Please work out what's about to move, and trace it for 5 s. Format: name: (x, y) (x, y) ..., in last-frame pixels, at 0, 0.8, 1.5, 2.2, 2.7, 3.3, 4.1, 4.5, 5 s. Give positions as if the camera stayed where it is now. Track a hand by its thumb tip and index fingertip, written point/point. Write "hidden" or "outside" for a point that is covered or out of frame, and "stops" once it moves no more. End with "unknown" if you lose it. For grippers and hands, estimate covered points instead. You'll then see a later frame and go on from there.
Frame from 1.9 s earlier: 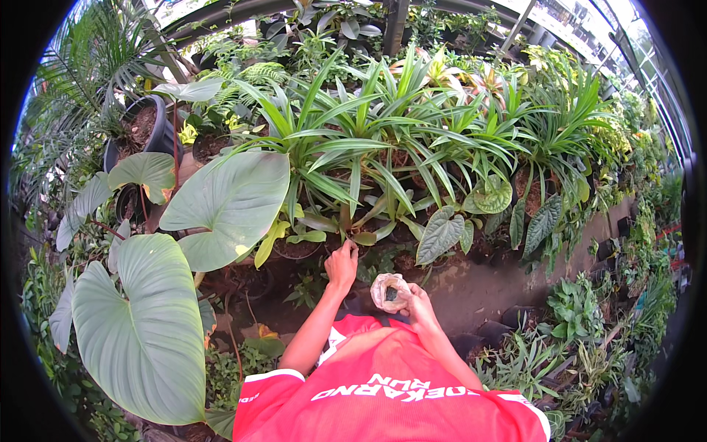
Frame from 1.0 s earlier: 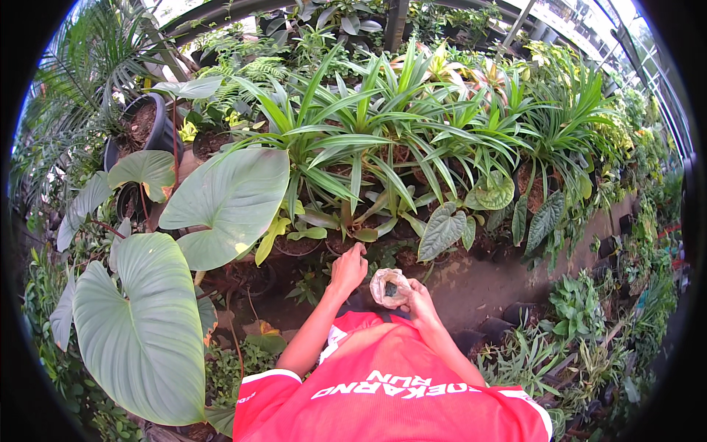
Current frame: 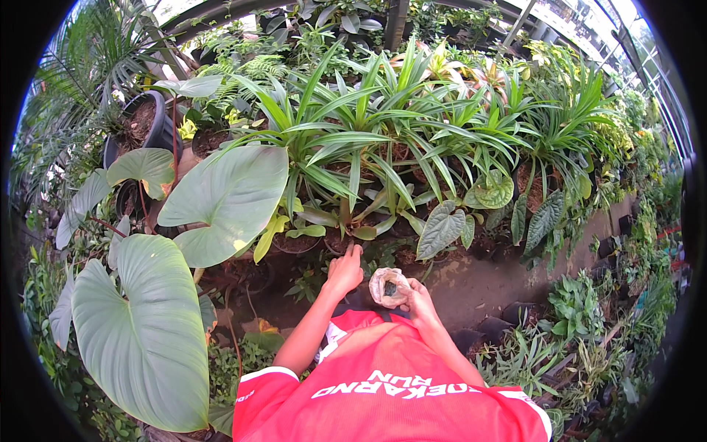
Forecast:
small clear plastic bag of green granules: (389, 287) (390, 287) (388, 286) (389, 286) (389, 286) (386, 283) (376, 285) (378, 281) (361, 273)
left hand: (357, 269)/(357, 252) (364, 270)/(364, 255) (357, 267)/(359, 251) (359, 265)/(359, 247) (359, 266)/(357, 247) (354, 276)/(351, 274) (369, 279)/(363, 277) (363, 275)/(371, 271) (345, 270)/(348, 271)
right hand: (399, 286)/(400, 284) (400, 288)/(400, 286) (398, 288)/(399, 285) (399, 286)/(401, 283) (399, 285)/(401, 284) (397, 282)/(398, 280) (387, 280)/(386, 279) (389, 272)/(387, 271) (389, 231)/(386, 227)

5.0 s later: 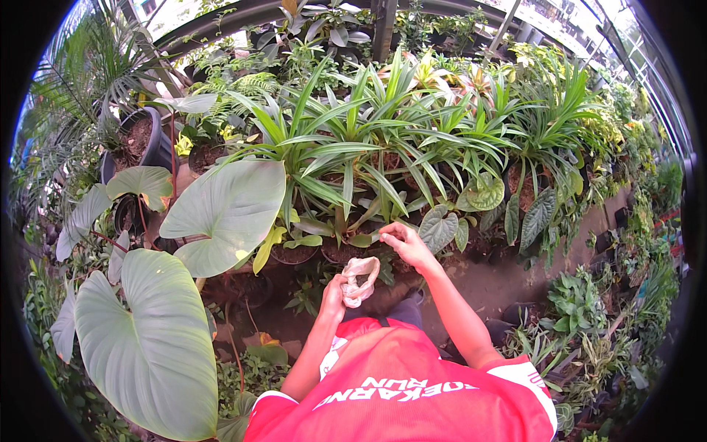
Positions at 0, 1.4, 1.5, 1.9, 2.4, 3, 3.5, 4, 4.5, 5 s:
small clear plastic bag of green granules: (359, 281) (384, 271) (384, 270) (385, 267) stops
left hand: (343, 279)/(346, 279) (365, 270)/(371, 270) (364, 270)/(371, 270) (368, 266)/(374, 266) stops
right hand: (384, 237)/(381, 234) (395, 191)/(396, 185) (392, 191)/(392, 184) (388, 197)/(389, 186) (386, 194)/(384, 179) (382, 189)/(378, 179) (384, 193)/(382, 189) stops

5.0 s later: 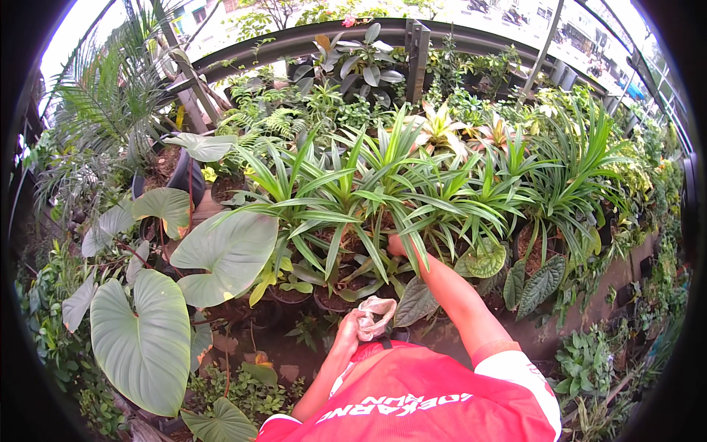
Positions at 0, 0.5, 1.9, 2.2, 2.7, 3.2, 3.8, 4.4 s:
right hand: (391, 250)/(393, 242) (391, 253)/(392, 247) (390, 250)/(385, 233) (391, 246)/(386, 229) (390, 250)/(392, 245) (389, 250)/(390, 243) (390, 246)/(391, 238) (393, 244)/(399, 235)

